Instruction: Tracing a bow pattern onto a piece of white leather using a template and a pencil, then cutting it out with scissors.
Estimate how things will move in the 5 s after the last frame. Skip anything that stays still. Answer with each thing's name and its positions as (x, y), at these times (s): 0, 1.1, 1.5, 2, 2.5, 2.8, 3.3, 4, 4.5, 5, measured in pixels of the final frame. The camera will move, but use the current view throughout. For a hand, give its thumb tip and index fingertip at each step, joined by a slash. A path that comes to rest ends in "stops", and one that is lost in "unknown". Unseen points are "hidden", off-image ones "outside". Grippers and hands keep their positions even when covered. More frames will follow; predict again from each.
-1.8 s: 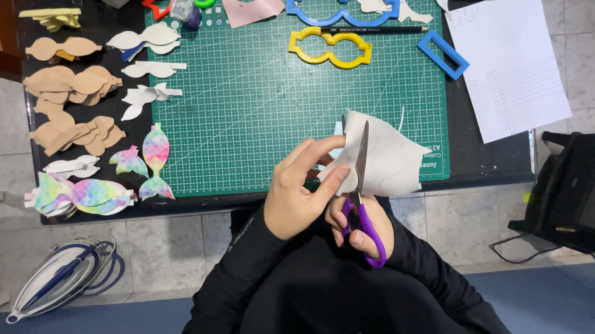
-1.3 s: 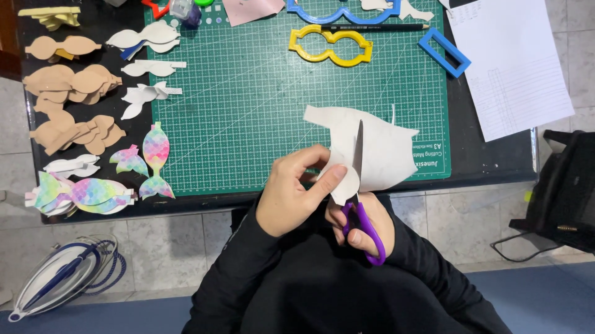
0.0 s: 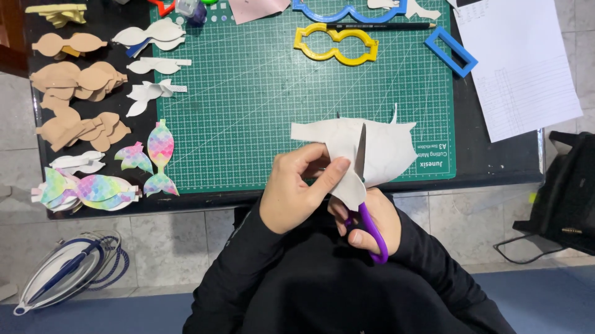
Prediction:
purple-handled scissors: (359, 197) (359, 195) (363, 189) (364, 188) (365, 191) (366, 191) (366, 191) (368, 192) (369, 192) (373, 194)
white leather bow piece: (349, 158) (347, 158) (354, 156) (358, 157) (355, 158) (354, 160) (350, 160) (349, 167) (350, 174) (347, 176)
spiky white leather offcut: hidden hidden (398, 136) (401, 133) (398, 126) (398, 127) (390, 114) (386, 122) (385, 128) (383, 130)
left hand: (344, 162)/(337, 171) (345, 147)/(339, 161) (349, 152)/(352, 151) (350, 153)/(356, 154) (345, 150)/(355, 149) (348, 154)/(354, 159) (339, 157)/(351, 159) (343, 158)/(350, 164) (350, 161)/(351, 176) (349, 163)/(345, 181)
right hand: (345, 242)/(342, 223) (340, 237)/(348, 226) (355, 231)/(341, 220) (363, 231)/(338, 220) (358, 231)/(344, 221) (362, 228)/(345, 217) (359, 232)/(353, 226) (357, 234)/(359, 236) (366, 237)/(356, 233) (368, 239)/(370, 228)

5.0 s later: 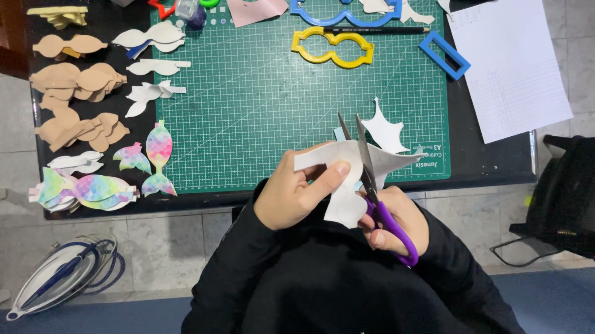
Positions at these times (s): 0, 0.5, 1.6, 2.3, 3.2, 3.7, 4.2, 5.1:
purple-handled scissors: (373, 195) (372, 187) (378, 186) (378, 184) (381, 184) (382, 185) (372, 181) (368, 172)
left hand: (350, 163)/(346, 181) (350, 161)/(350, 177) (349, 160)/(351, 175) (351, 160)/(346, 182) (351, 161)/(352, 178) (354, 160)/(355, 173) (358, 157)/(357, 173) (352, 150)/(356, 161)
right hand: (368, 239)/(370, 229) (371, 241)/(364, 223) (377, 240)/(376, 223) (374, 235)/(382, 216) (378, 232)/(391, 216) (385, 237)/(390, 217) (363, 230)/(365, 222) (346, 208)/(353, 221)

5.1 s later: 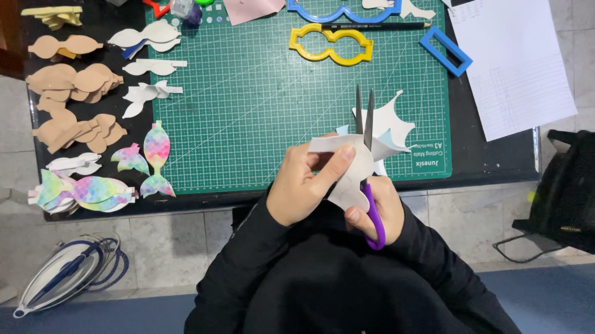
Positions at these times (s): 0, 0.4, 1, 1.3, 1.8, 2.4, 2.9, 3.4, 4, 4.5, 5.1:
purple-handled scissors: (367, 172) (384, 148) (409, 127) (418, 122) (366, 185) (371, 181) (374, 181) stops
white leather bow piece: (349, 169) (297, 137) (333, 171) (329, 151) (322, 146) (331, 151) (332, 150) (344, 113) (350, 111) stops
left hand: (351, 150)/(355, 161) (304, 127)/(313, 125) (308, 164)/(343, 145) (368, 186)/(360, 133) (357, 146)/(352, 145) (364, 154)/(365, 156) (362, 154)/(362, 150) (361, 140)/(356, 142) (353, 146)/(353, 146) stops
right hand: (345, 208)/(353, 221) (360, 188)/(364, 188) (365, 156)/(368, 156) (370, 148)/(369, 150) (346, 231)/(348, 204) (349, 227)/(352, 206) (347, 219)/(357, 209) (348, 222)/(357, 209) (364, 235)/(368, 214) (362, 237)/(367, 214) (360, 231)/(373, 217)

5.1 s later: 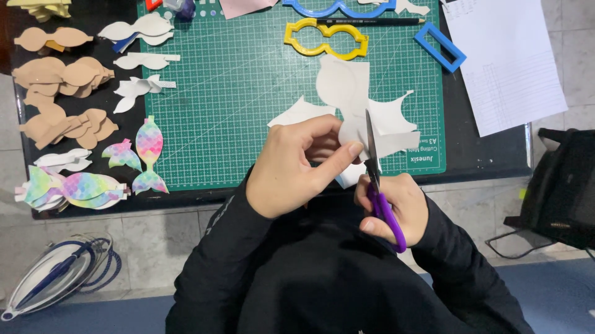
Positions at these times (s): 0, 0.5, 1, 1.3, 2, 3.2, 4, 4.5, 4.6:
white leather bow piece: (351, 107) (348, 118) (342, 124) (342, 124) (346, 119) (355, 118) (361, 122) stops
left hand: (355, 145)/(354, 146) (360, 150)/(342, 161) (364, 153)/(345, 170) (360, 150)/(342, 168) (356, 148)/(346, 168) (359, 145)/(340, 103) (361, 155)/(338, 86) (364, 155)/(346, 80) (364, 155)/(348, 80)
right hand: (358, 228)/(371, 214) (359, 232)/(356, 215) (360, 229)/(343, 215) (360, 229)/(350, 217) (364, 228)/(350, 208) (357, 227)/(358, 215) (365, 226)/(369, 217) (369, 228)/(363, 211) (369, 227)/(366, 212)

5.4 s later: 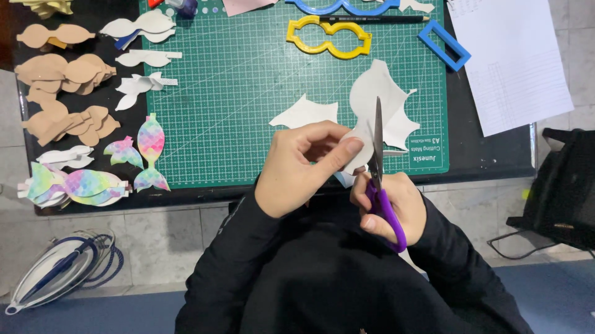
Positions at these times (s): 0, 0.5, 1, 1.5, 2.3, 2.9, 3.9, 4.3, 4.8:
white leather bow piece: (367, 121) (369, 125) (372, 128) (371, 132) (370, 135) (364, 139) (367, 149) stops
right hand: (360, 221)/(369, 211) (368, 222)/(374, 211) (373, 226)/(383, 213) (377, 223)/(385, 206) (375, 221)/(392, 206) (355, 219)/(359, 211) (355, 220)/(354, 209) stops

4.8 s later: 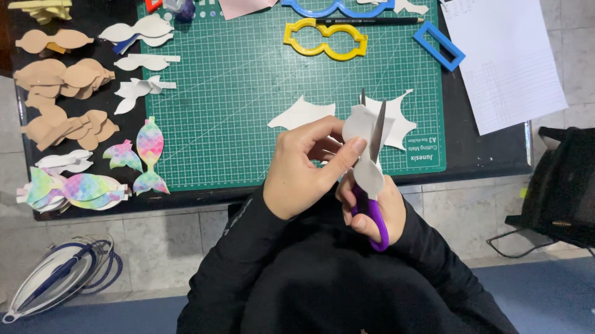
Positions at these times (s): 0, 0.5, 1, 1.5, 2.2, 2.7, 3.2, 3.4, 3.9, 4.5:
white leather bow piece: (365, 150) (371, 153) (373, 153) (370, 156) (366, 156) (363, 166) (360, 164) (360, 167) (355, 168) (358, 157)
left hand: (361, 142)/(356, 148) (368, 152)/(361, 161) (364, 147)/(361, 153) (366, 147)/(361, 159) (361, 144)/(357, 155) (364, 150)/(354, 166) (364, 149)/(356, 157) (363, 147)/(359, 155) (361, 154)/(356, 164) (361, 150)/(360, 156)
right hand: (353, 220)/(353, 207) (354, 222)/(341, 207) (357, 216)/(346, 209) (353, 216)/(344, 196) (356, 222)/(354, 211) (361, 224)/(358, 227) (359, 221)/(364, 226) (360, 221)/(359, 222) (363, 224)/(366, 211) (363, 227)/(370, 215)

